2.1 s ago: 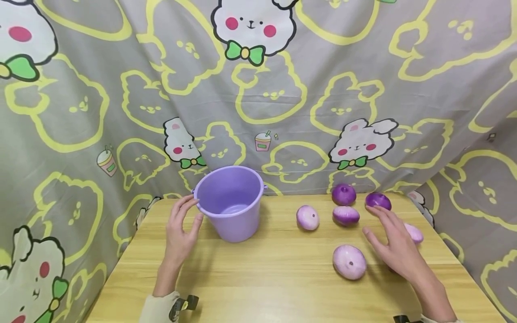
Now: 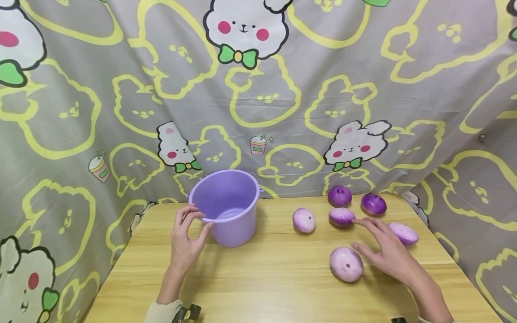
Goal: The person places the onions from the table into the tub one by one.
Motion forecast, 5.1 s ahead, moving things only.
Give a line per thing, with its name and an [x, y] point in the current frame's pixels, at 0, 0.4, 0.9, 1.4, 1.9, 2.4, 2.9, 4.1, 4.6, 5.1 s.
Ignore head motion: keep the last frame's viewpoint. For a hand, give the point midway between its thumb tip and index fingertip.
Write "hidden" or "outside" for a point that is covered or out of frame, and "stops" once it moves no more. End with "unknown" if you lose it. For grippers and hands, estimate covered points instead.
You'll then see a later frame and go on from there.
lavender plastic bucket: [227, 207] [228, 208] [230, 209] [233, 211] [236, 214] [241, 217] [246, 220] [253, 225] [255, 228] [258, 229]
left hand: [206, 223] [207, 223] [209, 224] [212, 227] [213, 230] [218, 235] [222, 238] [229, 245] [231, 248] [233, 250]
right hand: [355, 235] [353, 236] [347, 239] [345, 243] [342, 244] [341, 245] [341, 251] [335, 264] stops

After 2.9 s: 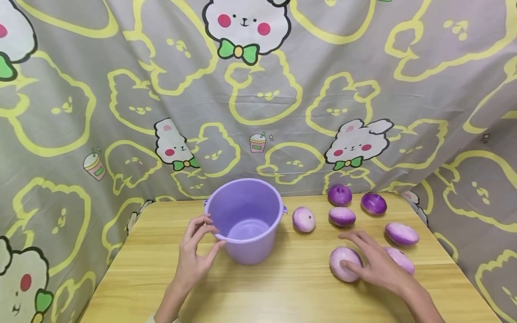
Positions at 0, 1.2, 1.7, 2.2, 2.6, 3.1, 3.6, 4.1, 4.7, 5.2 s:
lavender plastic bucket: [246, 220] [253, 226] [255, 228] [258, 229] [258, 231] [261, 232] [265, 236] [266, 237] stops
large purple and white onion: [346, 264] [344, 265] [344, 265] [346, 265] [346, 265] [347, 265] [347, 262] [350, 256] [352, 250] [353, 248]
left hand: [222, 238] [228, 246] [231, 249] [232, 251] [234, 252] [236, 254] [241, 259] unknown
right hand: [342, 251] [335, 265] [334, 268] [335, 268] [336, 268] [337, 266] [337, 263] [341, 258] [343, 250] [345, 248]

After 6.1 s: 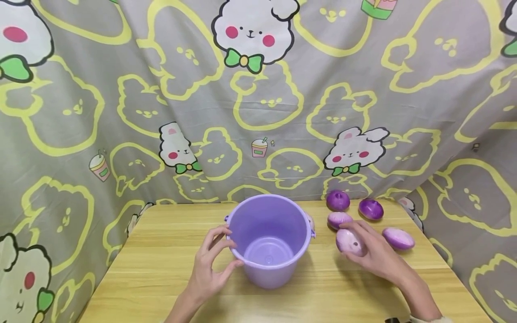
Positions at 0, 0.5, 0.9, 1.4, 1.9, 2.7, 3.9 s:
large purple and white onion: [351, 242] [350, 235] [351, 227] [353, 221] [353, 217] [354, 215] [348, 213]
left hand: [240, 257] [244, 261] [245, 264] stops
right hand: [344, 242] [342, 235] [343, 227] [346, 221] [348, 217] stops

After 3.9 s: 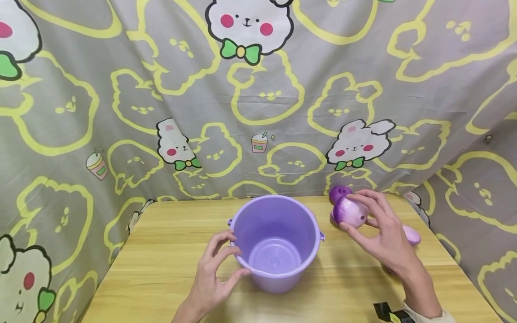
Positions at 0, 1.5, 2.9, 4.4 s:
large purple and white onion: [351, 212] [328, 218] [306, 230] [296, 241]
right hand: [348, 214] [328, 224] [306, 237] [292, 248]

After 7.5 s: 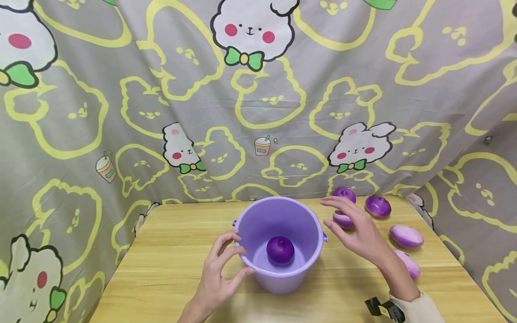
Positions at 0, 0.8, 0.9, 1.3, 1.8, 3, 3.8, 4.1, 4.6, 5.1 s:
right hand: [326, 214] [328, 210] [327, 210] [326, 211] [323, 214] [314, 219] [310, 223] [308, 221] [308, 222] [312, 221]

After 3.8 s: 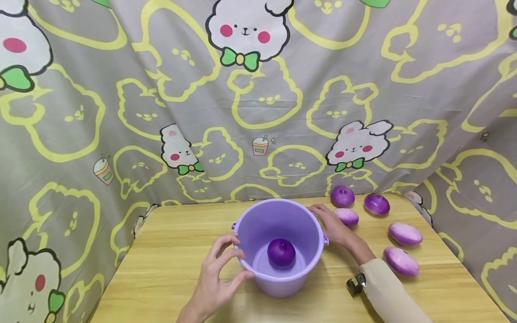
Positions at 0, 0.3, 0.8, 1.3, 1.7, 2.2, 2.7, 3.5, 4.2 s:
purple and white onion: hidden hidden hidden [315, 217] [317, 217] [320, 215] [323, 213] [330, 210] [336, 209]
right hand: [308, 222] [306, 221] [306, 221] [311, 221] [315, 219] [318, 216] [321, 215] [329, 212] [334, 210]

